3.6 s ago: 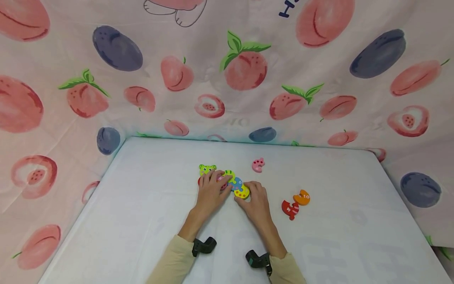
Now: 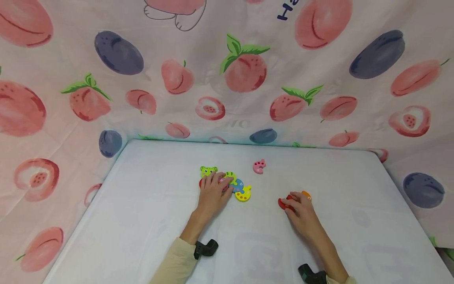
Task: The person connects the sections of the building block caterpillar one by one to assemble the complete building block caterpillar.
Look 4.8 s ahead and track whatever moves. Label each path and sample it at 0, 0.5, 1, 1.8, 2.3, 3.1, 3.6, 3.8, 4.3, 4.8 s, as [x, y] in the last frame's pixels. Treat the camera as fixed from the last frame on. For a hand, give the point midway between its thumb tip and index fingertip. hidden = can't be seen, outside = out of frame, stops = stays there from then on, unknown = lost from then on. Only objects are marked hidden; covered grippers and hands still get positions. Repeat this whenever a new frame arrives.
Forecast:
red striped caterpillar section: [286, 202] [283, 198] [281, 196] [280, 196] [279, 196] [280, 196] [259, 189] [254, 188] stops
left hand: [234, 183] [239, 185] [241, 188] [242, 188] stops
right hand: [285, 204] [284, 201] [279, 201] [277, 202] [279, 197] [277, 196] [258, 190] [252, 189] stops

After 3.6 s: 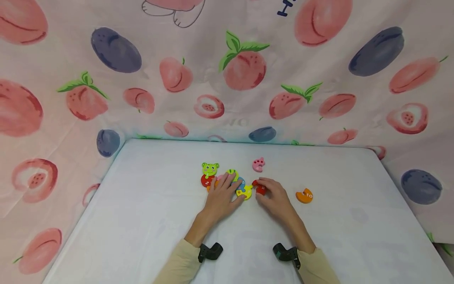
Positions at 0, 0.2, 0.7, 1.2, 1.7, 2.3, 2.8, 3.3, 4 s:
right hand: [257, 188] [252, 187] [251, 186] [251, 187] [262, 169] [258, 166] [258, 167] [259, 168] [262, 168]

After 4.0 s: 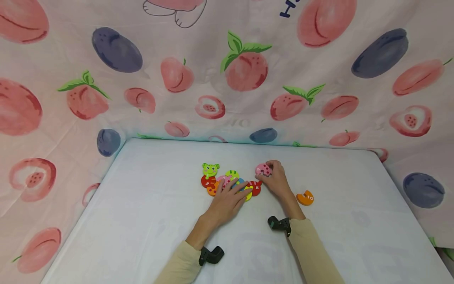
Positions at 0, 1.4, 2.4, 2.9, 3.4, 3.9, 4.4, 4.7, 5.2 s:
pink dotted caterpillar section: [263, 170] [263, 170] [263, 169] [264, 173] [263, 180] stops
right hand: [263, 169] [262, 168] [264, 169] [263, 173] [263, 179] stops

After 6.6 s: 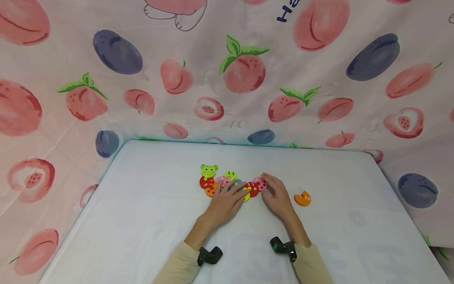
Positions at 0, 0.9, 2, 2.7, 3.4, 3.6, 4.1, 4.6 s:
orange caterpillar tail section: [302, 199] [302, 199] [303, 199] [303, 198] [302, 198] [301, 199] [300, 198] [269, 193]
left hand: [248, 195] [248, 195] [240, 189] stops
right hand: [263, 182] [304, 198] [304, 197] [303, 196] [302, 197] [301, 197] [298, 196] [269, 192]

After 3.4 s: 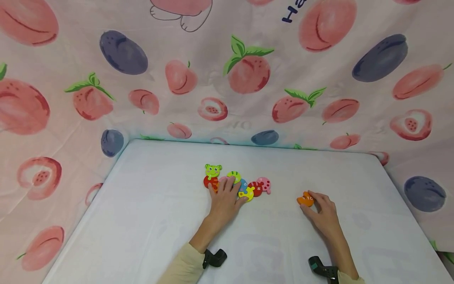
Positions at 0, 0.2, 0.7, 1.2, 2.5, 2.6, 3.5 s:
orange caterpillar tail section: [306, 200] [305, 200] [303, 199] [272, 194] stops
left hand: [245, 191] [245, 191] [244, 190] [244, 190] [219, 187] stops
right hand: [306, 198] [305, 199] [301, 197] [272, 193] stops

